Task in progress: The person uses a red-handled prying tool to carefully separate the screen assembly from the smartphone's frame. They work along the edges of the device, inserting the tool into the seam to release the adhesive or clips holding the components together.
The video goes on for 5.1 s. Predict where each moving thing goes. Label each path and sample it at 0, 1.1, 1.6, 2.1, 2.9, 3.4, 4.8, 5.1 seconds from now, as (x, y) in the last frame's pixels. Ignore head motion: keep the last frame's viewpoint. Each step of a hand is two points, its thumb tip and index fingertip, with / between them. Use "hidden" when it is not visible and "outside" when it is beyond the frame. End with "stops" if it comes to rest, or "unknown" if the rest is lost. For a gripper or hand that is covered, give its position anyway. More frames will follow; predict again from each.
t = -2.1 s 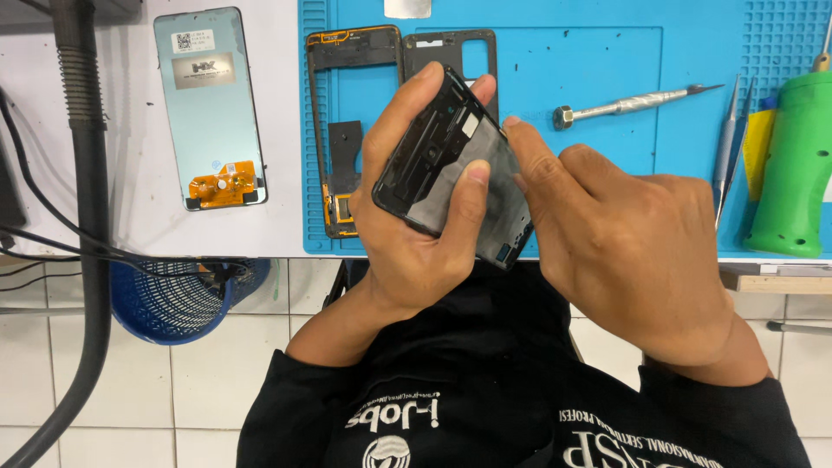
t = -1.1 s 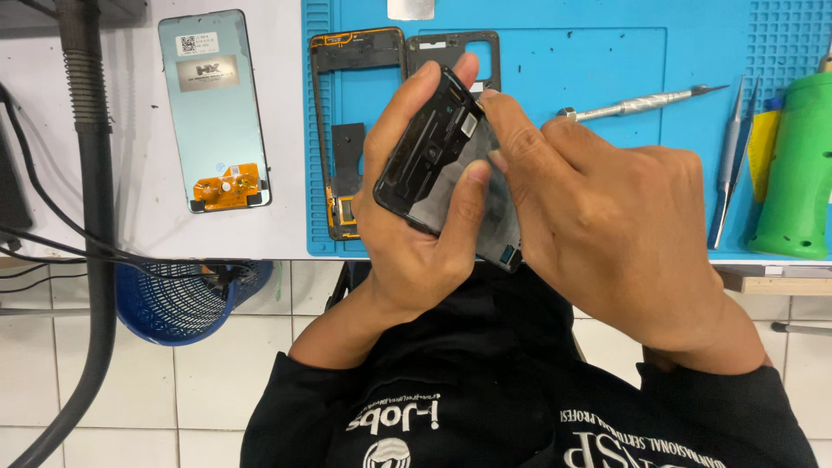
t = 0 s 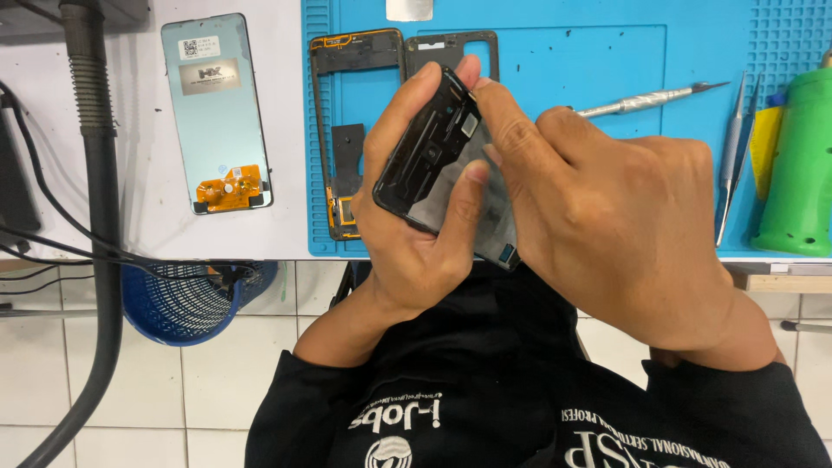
black smartphone chassis: (452, 169) (446, 170) (442, 170) (446, 169) (455, 175) (510, 202) (557, 194) (515, 161)
red-handled prying tool: hidden hidden hidden (500, 135) (556, 174) (658, 199) (671, 208) (625, 194)
left hand: (477, 164)/(426, 80) (474, 166)/(426, 80) (469, 165)/(420, 79) (470, 164)/(420, 83) (478, 174)/(429, 91) (539, 185)/(493, 69) (578, 185)/(572, 84) (533, 145)/(505, 58)
right hand: (533, 140)/(476, 73) (515, 145)/(491, 106) (517, 147)/(493, 106) (528, 159)/(506, 128) (533, 155)/(517, 120) (581, 174)/(588, 209) (670, 158)/(659, 169) (603, 204)/(599, 141)

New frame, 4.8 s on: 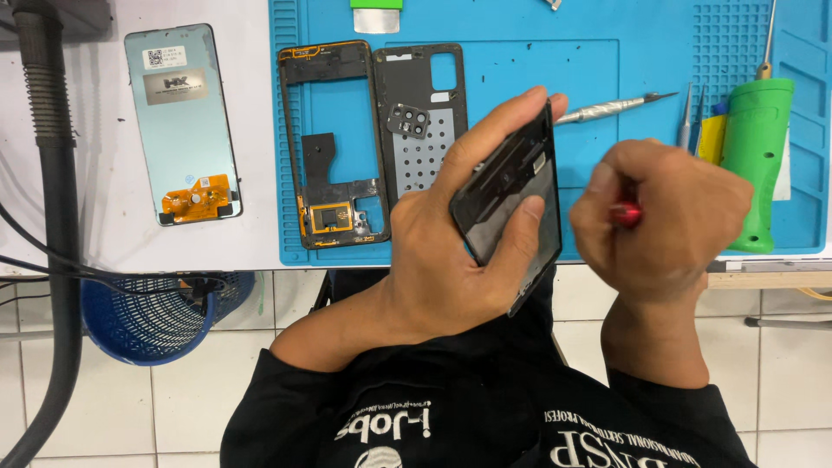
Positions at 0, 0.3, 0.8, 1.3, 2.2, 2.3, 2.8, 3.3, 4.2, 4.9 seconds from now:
black smartphone chassis: (514, 202) (475, 171) (457, 170) (450, 170) (455, 176) (454, 176) (456, 179) (456, 177) (458, 180) (465, 177)
red-handled prying tool: (625, 213) (583, 201) (524, 193) (518, 185) (524, 188) (528, 191) (524, 187) (520, 184) (533, 200) (538, 199)
left hand: (532, 192)/(523, 99) (492, 155)/(462, 74) (469, 162)/(442, 92) (465, 167)/(437, 99) (471, 174)/(440, 101) (469, 173)/(437, 101) (474, 178)/(441, 107) (471, 175)/(438, 100) (472, 175)/(437, 100) (478, 178)/(444, 97)
right hand: (622, 167)/(614, 177) (562, 211)/(558, 151) (528, 210)/(519, 158) (524, 201)/(515, 160) (526, 188)/(523, 167) (529, 193)/(517, 160) (523, 193)/(522, 165) (526, 193)/(515, 156) (534, 199)/(524, 163) (539, 198)/(524, 162)

